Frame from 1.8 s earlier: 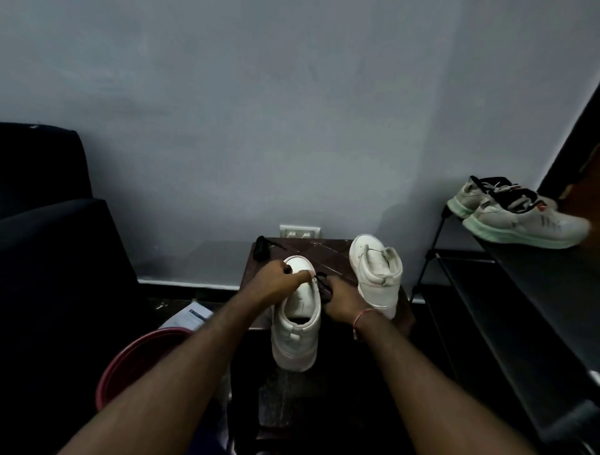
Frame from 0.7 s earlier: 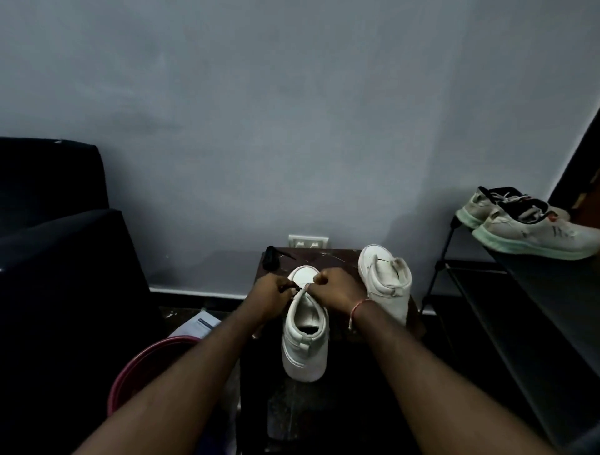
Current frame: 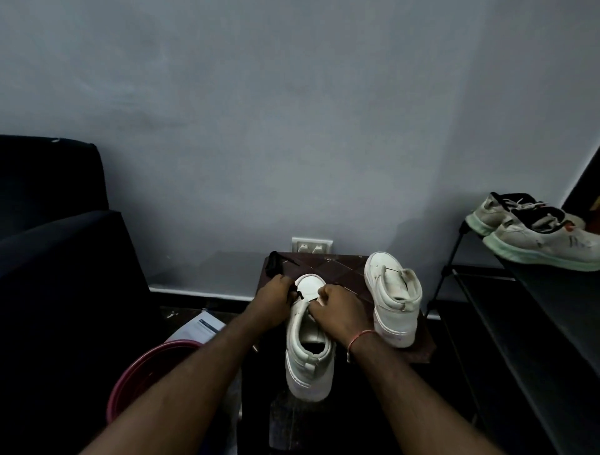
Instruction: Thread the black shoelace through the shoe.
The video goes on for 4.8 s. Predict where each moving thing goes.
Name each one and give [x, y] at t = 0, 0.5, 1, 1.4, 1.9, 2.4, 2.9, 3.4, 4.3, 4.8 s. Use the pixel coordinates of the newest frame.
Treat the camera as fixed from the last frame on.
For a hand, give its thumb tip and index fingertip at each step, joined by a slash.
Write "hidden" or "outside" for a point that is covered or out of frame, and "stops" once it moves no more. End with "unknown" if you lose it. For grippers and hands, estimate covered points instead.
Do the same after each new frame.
white high-top sneaker: [310, 340] [307, 336] [307, 323] stops
black shoelace: [296, 292] [297, 292] [296, 284] [311, 228] [321, 140] [324, 92] [308, 252] [312, 289] [310, 288] [296, 287]
left hand: [292, 290]/[289, 289] [293, 295]/[292, 289] [285, 273]/[281, 277] [292, 168]/[294, 174] outside/[302, 0] outside [302, 152]/[294, 168] [305, 287]/[299, 297] [297, 277]/[293, 284] [289, 288]/[280, 278]
right hand: [312, 299]/[319, 294] [314, 302]/[318, 292] [316, 292]/[317, 289] [333, 173]/[328, 170] outside outside [333, 153]/[332, 164] [324, 293]/[321, 291] [333, 275]/[331, 283] [307, 281]/[306, 284]

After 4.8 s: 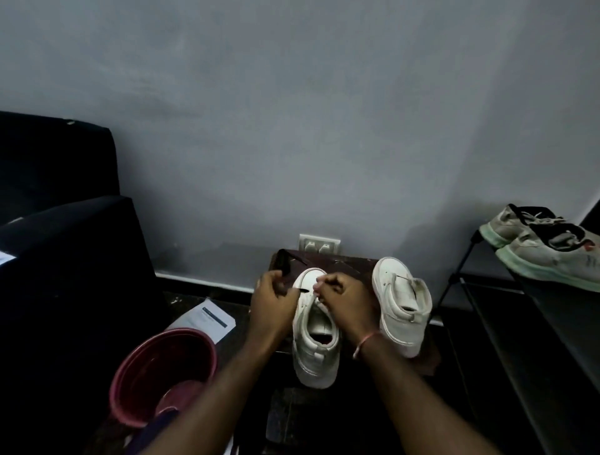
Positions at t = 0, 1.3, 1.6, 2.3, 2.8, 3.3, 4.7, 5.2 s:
black shoelace: [305, 290] [294, 291] [294, 291] [294, 291] [303, 293] [310, 293] [326, 295] [323, 294]
left hand: [297, 291]/[289, 280] [308, 343]/[311, 307] [307, 344]/[311, 309] [306, 346]/[310, 313] [304, 334]/[308, 299] [306, 314]/[315, 304] [315, 299]/[324, 293] [314, 301]/[323, 293]
right hand: [316, 285]/[315, 287] [315, 299]/[317, 291] [319, 296]/[311, 294] [310, 301]/[304, 300] [324, 314]/[316, 301] [335, 327]/[321, 307] [332, 268]/[337, 276] [339, 289]/[338, 295]

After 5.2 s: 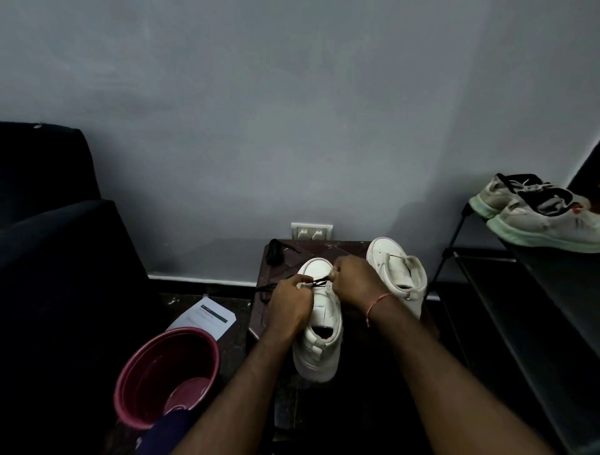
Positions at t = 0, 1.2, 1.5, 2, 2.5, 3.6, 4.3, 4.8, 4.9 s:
black shoelace: [318, 281] [316, 281] [315, 278] [304, 288] [319, 279] [307, 266] [312, 260] [309, 270] [312, 264]
left hand: [309, 288]/[317, 280] [295, 287]/[306, 283] [303, 289]/[307, 277] [304, 291]/[302, 279] [299, 289]/[305, 282] [297, 289]/[302, 282] [315, 255]/[307, 228] [296, 246]/[282, 212] [307, 245]/[301, 219]
right hand: [333, 274]/[333, 280] [325, 296]/[319, 293] [335, 250]/[332, 247] [321, 295]/[333, 309] [366, 218]/[366, 223] [334, 192]/[329, 194] [307, 234]/[296, 233] [299, 219]/[290, 210] [296, 212]/[288, 209]

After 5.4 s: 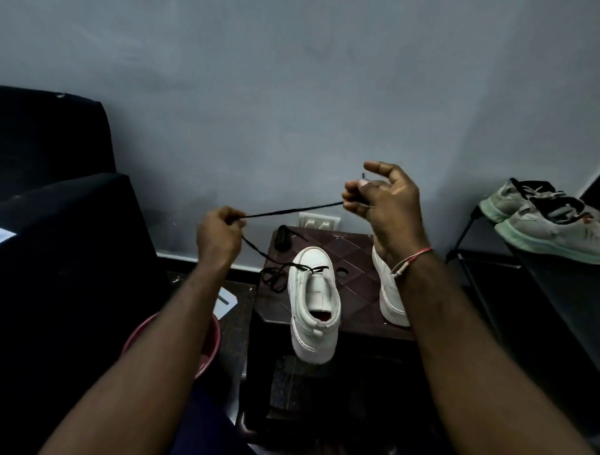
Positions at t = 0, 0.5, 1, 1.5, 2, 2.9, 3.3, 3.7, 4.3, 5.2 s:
black shoelace: [277, 235] [308, 264] [274, 277] [277, 276] [279, 274] [280, 273] [279, 273] [278, 273] [277, 273] [331, 272]
left hand: [241, 225]/[247, 217] [312, 236]/[318, 240] [319, 268]/[324, 269] [328, 273]/[332, 276] [325, 279]/[333, 275] [327, 279]/[337, 239] [325, 272]/[328, 255] [325, 282]/[332, 254] [326, 278]/[335, 245] [324, 277]/[336, 271]
right hand: [362, 183]/[365, 166] [309, 247]/[313, 218] [340, 278]/[334, 282] [341, 284]/[335, 276] [339, 278]/[334, 274] [341, 278]/[336, 280] [340, 279]/[336, 276] [342, 278]/[335, 278] [333, 275]/[332, 276] [348, 268]/[344, 277]

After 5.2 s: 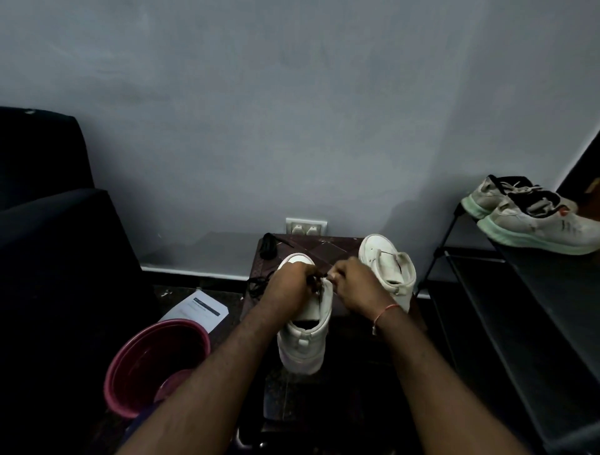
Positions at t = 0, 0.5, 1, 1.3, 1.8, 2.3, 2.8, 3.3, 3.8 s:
black shoelace: [316, 279] [317, 279] [310, 277] [307, 277] [307, 278] [306, 282] [293, 280] stops
left hand: [310, 284]/[321, 277] [318, 284]/[321, 278] [316, 286]/[313, 266] [316, 284]/[312, 273] [306, 284]/[307, 270] [274, 281]/[276, 275] [259, 300]/[257, 286] [262, 297]/[247, 284] [249, 264]/[250, 270]
right hand: [333, 274]/[329, 283] [331, 294]/[329, 295] [327, 269]/[321, 277] [319, 276]/[319, 292] [329, 275]/[322, 285] [334, 267]/[334, 271] [320, 279]/[319, 282] [314, 273]/[312, 275] [309, 265]/[307, 268]

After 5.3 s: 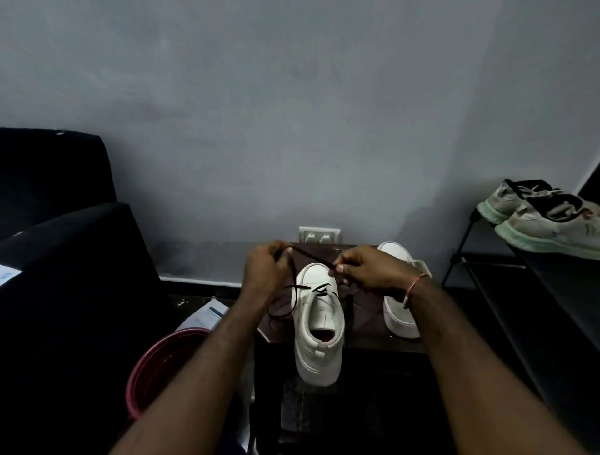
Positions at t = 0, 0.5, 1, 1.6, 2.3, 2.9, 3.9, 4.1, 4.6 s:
white high-top sneaker: [318, 324] [320, 324] [315, 313] [315, 313] [315, 313] [313, 311] [318, 326] stops
black shoelace: [305, 277] [311, 270] [312, 281] [311, 283] [312, 282] [309, 280] [329, 281] [328, 283] [332, 286]
left hand: [290, 252]/[294, 254] [331, 302]/[324, 300] [325, 338]/[320, 314] [322, 349]/[320, 314] [323, 342]/[320, 310] [322, 342]/[320, 308] [311, 293]/[312, 294] [318, 295]/[315, 299] [329, 273]/[331, 273]
right hand: [335, 264]/[332, 274] [343, 273]/[338, 269] [335, 290]/[337, 290] [326, 295]/[329, 298] [329, 292]/[335, 295] [326, 293]/[333, 299] [332, 293]/[336, 317] [332, 294]/[327, 314] [334, 301]/[330, 293]

